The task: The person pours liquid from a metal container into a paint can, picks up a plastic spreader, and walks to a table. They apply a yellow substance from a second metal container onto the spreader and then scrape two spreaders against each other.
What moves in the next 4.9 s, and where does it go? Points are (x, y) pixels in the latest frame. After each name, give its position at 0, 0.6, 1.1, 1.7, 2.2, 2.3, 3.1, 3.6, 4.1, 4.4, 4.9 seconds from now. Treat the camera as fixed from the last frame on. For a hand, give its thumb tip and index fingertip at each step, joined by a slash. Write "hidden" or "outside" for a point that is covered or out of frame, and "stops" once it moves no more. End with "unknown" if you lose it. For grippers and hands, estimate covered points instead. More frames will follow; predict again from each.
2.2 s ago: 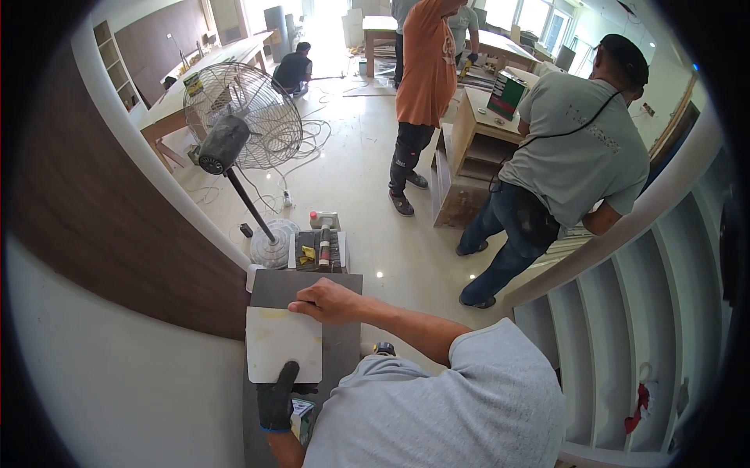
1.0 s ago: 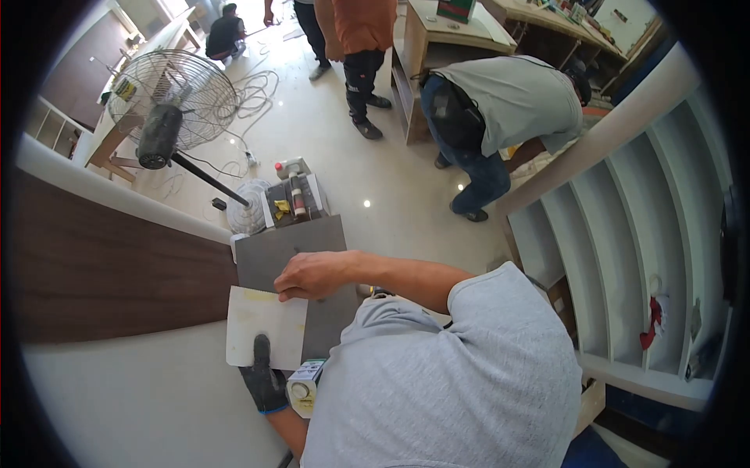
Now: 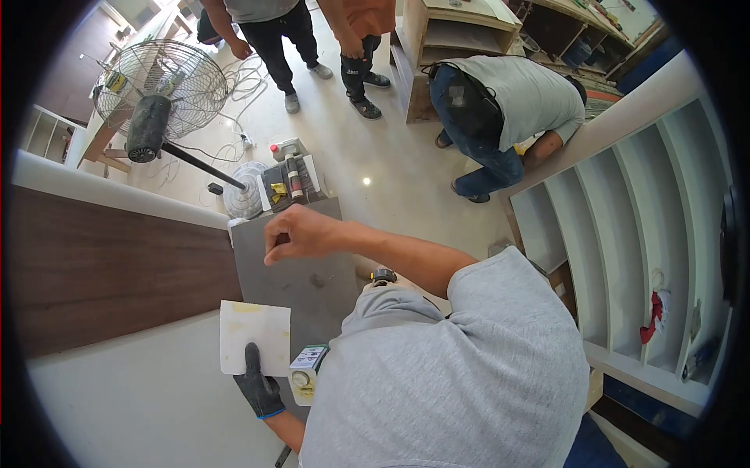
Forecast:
white plastic spreader: (255, 338) (257, 339) (258, 339) (255, 340) (250, 346) (251, 341) (244, 346) (244, 334) (248, 334) (254, 329) (266, 320)
left hand: (251, 346)/(240, 332) (252, 345)/(240, 330) (254, 346)/(242, 331) (253, 349)/(243, 337) (250, 353)/(239, 342) (251, 350)/(240, 338) (248, 355)/(228, 344) (248, 345)/(230, 331) (253, 344)/(233, 331) (256, 342)/(240, 331) (265, 327)/(251, 314)
right hand: (267, 257)/(278, 255) (267, 260)/(284, 257) (265, 259)/(276, 260) (279, 219)/(275, 219) (307, 250)/(278, 229) (278, 296)/(249, 275) (237, 325)/(232, 317) (251, 306)/(256, 306) (252, 309)/(250, 304) (251, 302)/(254, 298) (282, 300)/(274, 290)

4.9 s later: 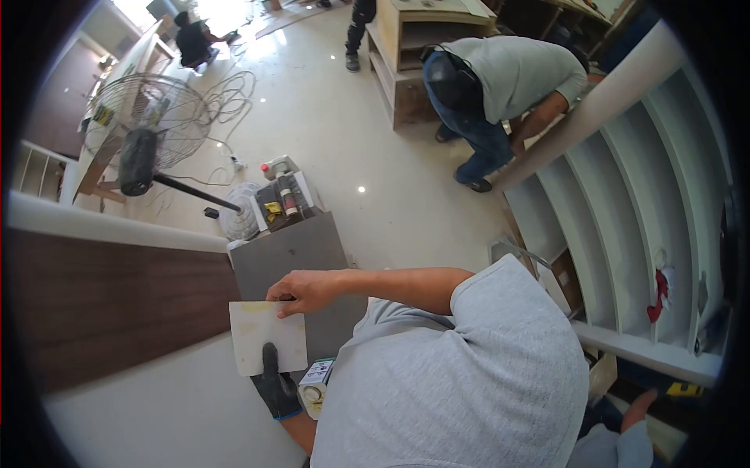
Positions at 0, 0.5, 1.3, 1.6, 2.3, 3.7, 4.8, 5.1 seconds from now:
white plastic spreader: (268, 337) (287, 249) (339, 119) (375, 64) (320, 14) outside outside outside
left hand: (268, 344)/(254, 333) (280, 258)/(267, 251) (321, 120)/(324, 121) (359, 55)/(361, 62) (314, 11)/(319, 14) outside outside outside
right hand: (281, 317)/(273, 308) (307, 226)/(299, 225) (363, 111)/(361, 114) (395, 67)/(393, 71) (333, 15)/(334, 20) outside outside/(352, 2) outside/(350, 2)

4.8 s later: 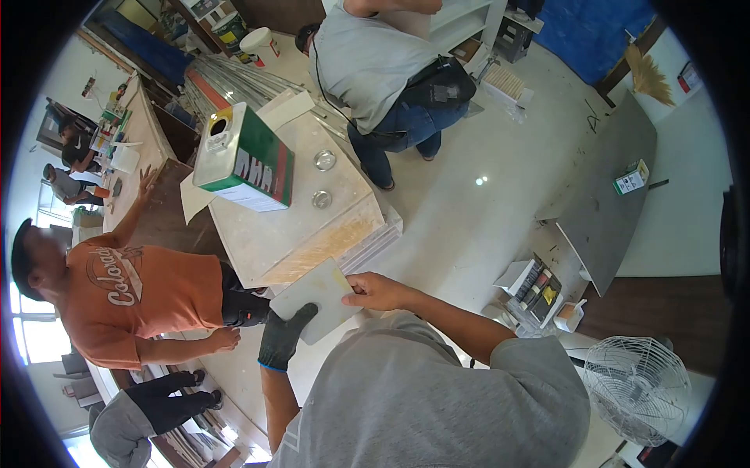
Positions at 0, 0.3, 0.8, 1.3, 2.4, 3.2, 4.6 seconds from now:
white plastic spreader: (315, 301) (317, 304) (322, 311) (316, 308) (324, 303) (327, 305) (536, 266)
left hand: (312, 305)/(310, 296) (313, 311)/(313, 301) (309, 310)/(317, 301) (305, 309)/(313, 299) (315, 303)/(322, 290) (318, 305)/(325, 294) (545, 257)/(538, 254)
right hand: (344, 302)/(336, 295) (346, 309)/(339, 298) (345, 329)/(342, 303) (339, 325)/(337, 301) (348, 319)/(345, 296) (348, 324)/(347, 301) (543, 295)/(545, 284)

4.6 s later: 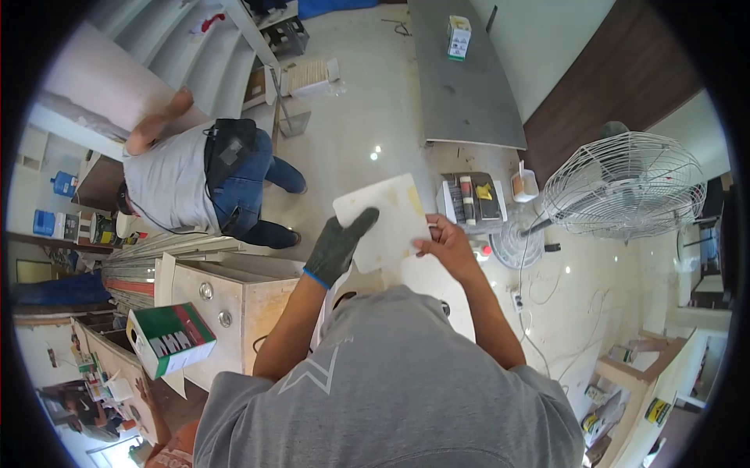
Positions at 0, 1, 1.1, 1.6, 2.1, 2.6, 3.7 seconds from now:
white plastic spreader: (382, 222) (385, 72) (393, 63) (502, 154) (434, 168) (445, 92) (376, 88)
left hand: (372, 214)/(375, 211) (381, 73)/(378, 85) (393, 65)/(384, 78) (331, 46)/(329, 52) (359, 9)/(360, 14) (400, 7)/(408, 4) (468, 38)/(477, 33)
right hand: (415, 235)/(414, 222) (376, 94)/(393, 66) (379, 83)/(395, 57) (468, 150)/(472, 152) (420, 158)/(417, 165) (442, 92)/(435, 98) (372, 82)/(369, 88)

